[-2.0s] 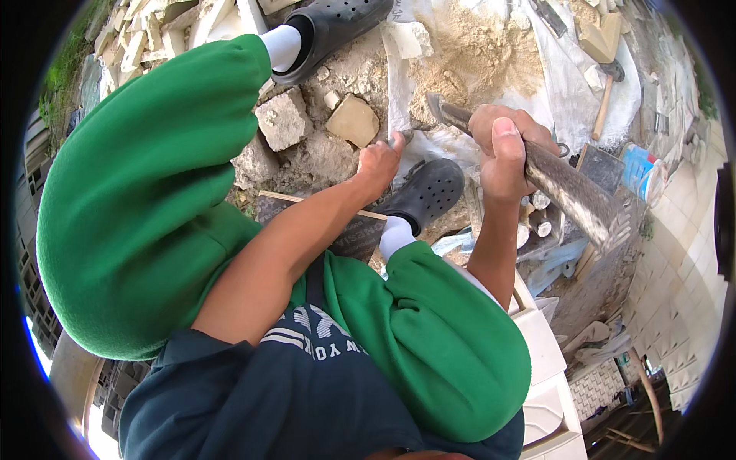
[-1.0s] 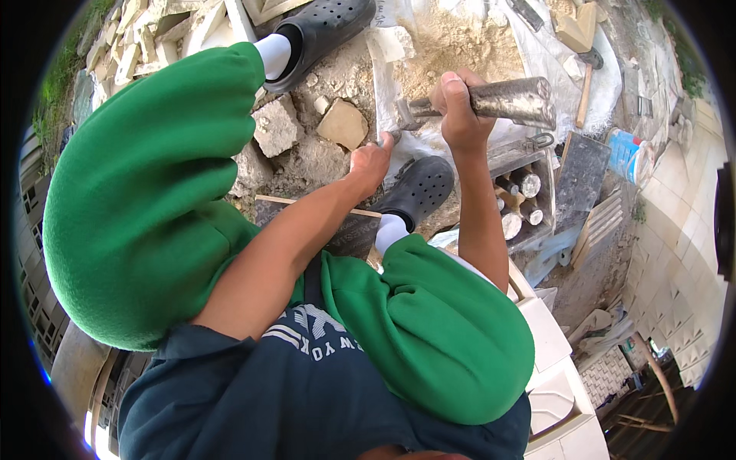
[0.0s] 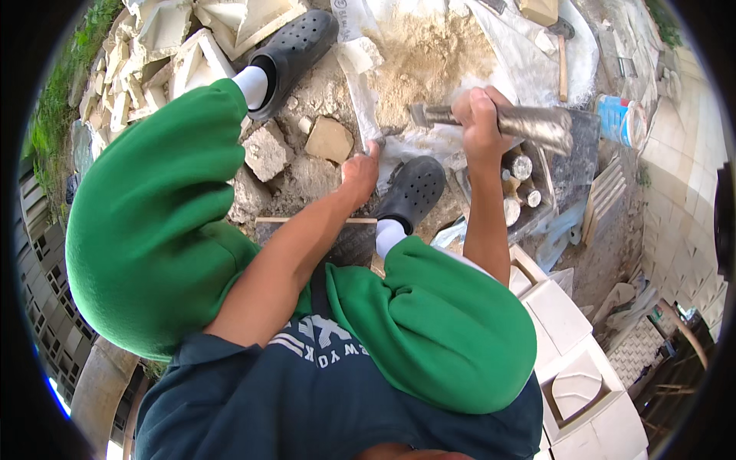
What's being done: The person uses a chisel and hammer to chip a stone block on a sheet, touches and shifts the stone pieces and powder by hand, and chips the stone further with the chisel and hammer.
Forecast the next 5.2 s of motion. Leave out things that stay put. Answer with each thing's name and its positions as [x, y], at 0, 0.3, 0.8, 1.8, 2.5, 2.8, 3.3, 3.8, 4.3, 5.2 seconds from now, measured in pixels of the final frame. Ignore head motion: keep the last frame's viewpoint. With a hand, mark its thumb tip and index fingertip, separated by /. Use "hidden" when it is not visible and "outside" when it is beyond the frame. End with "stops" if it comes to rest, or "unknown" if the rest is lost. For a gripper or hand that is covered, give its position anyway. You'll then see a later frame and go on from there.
long metal chisel bar: [495, 120] [497, 130] [494, 138] [476, 98] [469, 79] [475, 104] [487, 127] [500, 116] [516, 140] [508, 161]
metal trowel: [378, 143] [379, 147] [382, 145] [384, 140] [384, 145] [385, 143] [381, 145] [376, 146] [385, 116] [412, 63]
left hand: [368, 165]/[368, 140] [367, 171]/[367, 146] [369, 166]/[370, 140] [371, 168]/[373, 141] [371, 171]/[372, 144] [372, 168]/[372, 143] [369, 168]/[369, 144] [368, 167]/[368, 143] [379, 137]/[372, 115] [411, 57]/[397, 52]
right hand: [476, 102]/[467, 119] [480, 105]/[473, 124] [479, 116]/[472, 136] [460, 70]/[460, 91] [450, 57]/[456, 83] [448, 75]/[441, 95] [473, 100]/[477, 127] [481, 88]/[473, 106] [522, 116]/[517, 133] [521, 140]/[509, 155]

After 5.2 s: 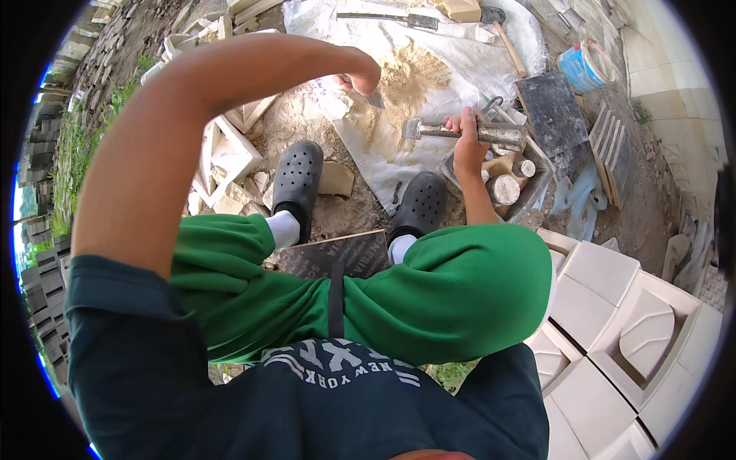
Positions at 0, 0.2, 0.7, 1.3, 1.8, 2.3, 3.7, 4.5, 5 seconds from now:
long metal chisel bar: [466, 132] [461, 132] [490, 135] [476, 136] [484, 142] [477, 135] [552, 81] [556, 110] [546, 110]
metal trowel: [370, 97] [368, 89] [355, 152] [380, 173] [348, 149] [283, 112] [287, 100] stops
white stone chunk: [333, 105] [333, 105] [333, 105] [333, 105] [333, 105] [333, 105] [333, 105] [312, 98] [299, 122]
white woven sack sheet: [414, 83] [414, 83] [414, 83] [414, 83] [414, 83] [414, 83] [406, 73] [397, 77] [395, 75]
left hand: [362, 90]/[351, 90] [341, 95]/[349, 89] [336, 186]/[330, 179] [379, 212]/[370, 199] [343, 185]/[337, 171] [274, 139]/[270, 128] [369, 134]/[372, 146] [324, 110]/[304, 86] [384, 149]/[381, 180]
right hand: [467, 110]/[464, 127] [462, 111]/[458, 128] [523, 117]/[513, 137] [501, 125]/[491, 142] [514, 133]/[504, 149] [499, 122]/[490, 139] [625, 16]/[623, 58] [653, 55]/[644, 104] [637, 47]/[628, 95]

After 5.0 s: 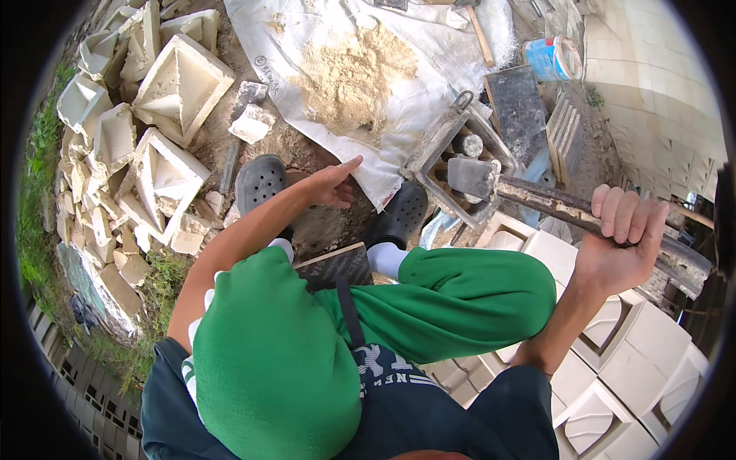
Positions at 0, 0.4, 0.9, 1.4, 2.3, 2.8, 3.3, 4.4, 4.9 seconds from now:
long metal chisel bar: [575, 212] [582, 227] [581, 233] [584, 234] [585, 243] [585, 239] [584, 240] stops
left hand: [358, 154]/[352, 183] [366, 128]/[362, 121] [360, 146]/[357, 146] [377, 132]/[368, 127] [327, 128]/[327, 136] [337, 117]/[341, 123] [343, 131]/[357, 134] [340, 114]/[351, 116] [336, 100]/[352, 104]
right hand: [665, 207]/[640, 240] [668, 233]/[638, 260] [665, 240]/[632, 264] [669, 240]/[635, 268] [665, 248]/[630, 271] [663, 242]/[627, 266] stops

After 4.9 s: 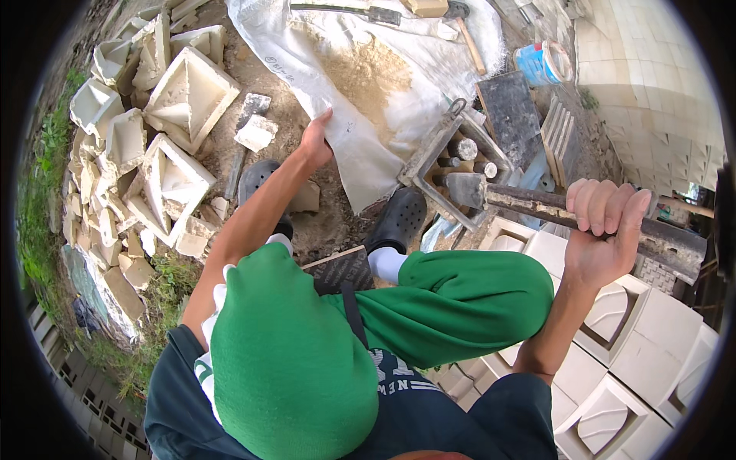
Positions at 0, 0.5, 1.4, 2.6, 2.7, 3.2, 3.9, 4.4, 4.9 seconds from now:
long metal chisel bar: [570, 213] [571, 219] [575, 227] [575, 227] [575, 228] [573, 223] [567, 225] [583, 237] [550, 219]
white stone chunk: [256, 133] [256, 133] [256, 133] [256, 133] [256, 133] [256, 133] [256, 133] [339, 67] [341, 127]
left hand: [332, 110]/[347, 115] [331, 113]/[348, 114] [355, 146]/[362, 147] [313, 134]/[314, 134] [302, 145]/[298, 146] [348, 186]/[353, 153] [254, 140]/[270, 117] [319, 83]/[326, 55] [341, 124]/[323, 116]
right hand: [647, 198]/[614, 229] [645, 201]/[611, 231] [640, 206]/[608, 233] [635, 199]/[602, 229] [634, 199]/[601, 229] [638, 202]/[606, 230] [643, 209]/[617, 239] [644, 213]/[619, 239] [637, 189]/[605, 224]

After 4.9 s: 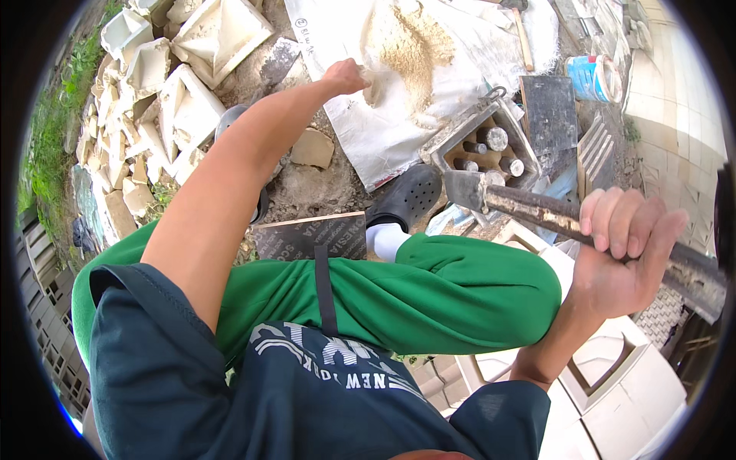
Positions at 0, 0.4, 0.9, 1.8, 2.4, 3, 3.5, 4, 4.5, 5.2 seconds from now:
long metal chisel bar: [577, 223] [568, 168] [462, 59] [468, 105] [455, 111] [461, 82] [487, 80] [467, 83] [423, 77] [480, 114]
white stone chunk: [370, 85] [367, 83] [372, 82] [371, 76] [369, 81] [358, 83] [356, 85] [358, 84] [356, 84] [310, 54]
left hand: [372, 83]/[355, 73] [367, 85]/[357, 65] [367, 84]/[361, 70] [360, 102]/[362, 69] [364, 88]/[361, 68] [350, 83]/[348, 69] [353, 83]/[343, 75] [352, 82]/[344, 80] [352, 79]/[339, 73] [324, 58]/[317, 59]
right hand: [682, 217]/[640, 247] [642, 155]/[598, 178] [470, 21]/[462, 52] [490, 72]/[482, 96] [495, 88]/[483, 106] [483, 49]/[477, 79] [500, 36]/[493, 71] [484, 47]/[478, 76] [433, 48]/[428, 66] [504, 82]/[504, 107]

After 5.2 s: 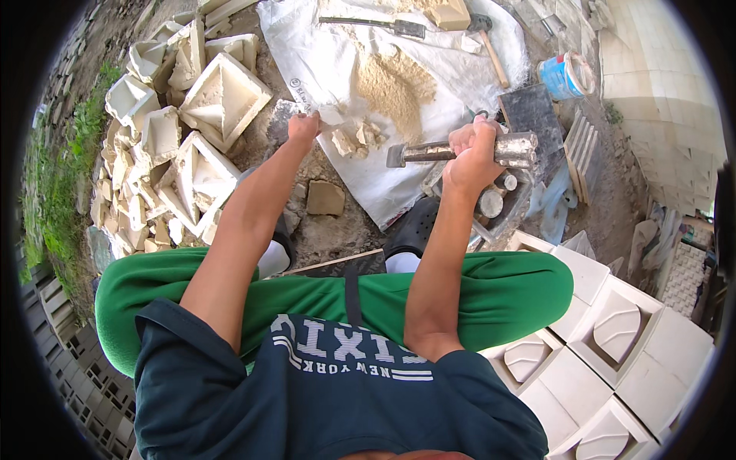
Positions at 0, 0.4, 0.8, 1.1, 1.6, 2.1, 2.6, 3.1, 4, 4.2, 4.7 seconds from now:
long metal chisel bar: [462, 151] [460, 151] [471, 157] [457, 139] [459, 134] [452, 140] [489, 172] [472, 146] [435, 137] [445, 143] [445, 152]
white stone chunk: [308, 113] [319, 123] stops
small beige stone fragments: [358, 139] [369, 137] [369, 139] [370, 138] [368, 138] [369, 136] [355, 140] [374, 139] [359, 141] stops
left hand: [321, 114]/[315, 116] [364, 145]/[375, 124] [368, 152]/[375, 128] [369, 151]/[373, 131] [363, 143]/[362, 133] [364, 147]/[361, 136] [398, 153]/[403, 147] [376, 134]/[379, 128] [349, 157]/[351, 149] [347, 159]/[348, 151] [357, 180]/[355, 173]
right hand: [478, 119]/[481, 140] [475, 122]/[475, 144] [487, 130]/[483, 151] [470, 113]/[466, 133] [470, 105]/[470, 128] [466, 115]/[463, 134] [524, 153]/[518, 176] [491, 121]/[489, 143] [440, 111]/[440, 128] [454, 116]/[457, 139] [459, 127]/[458, 146]

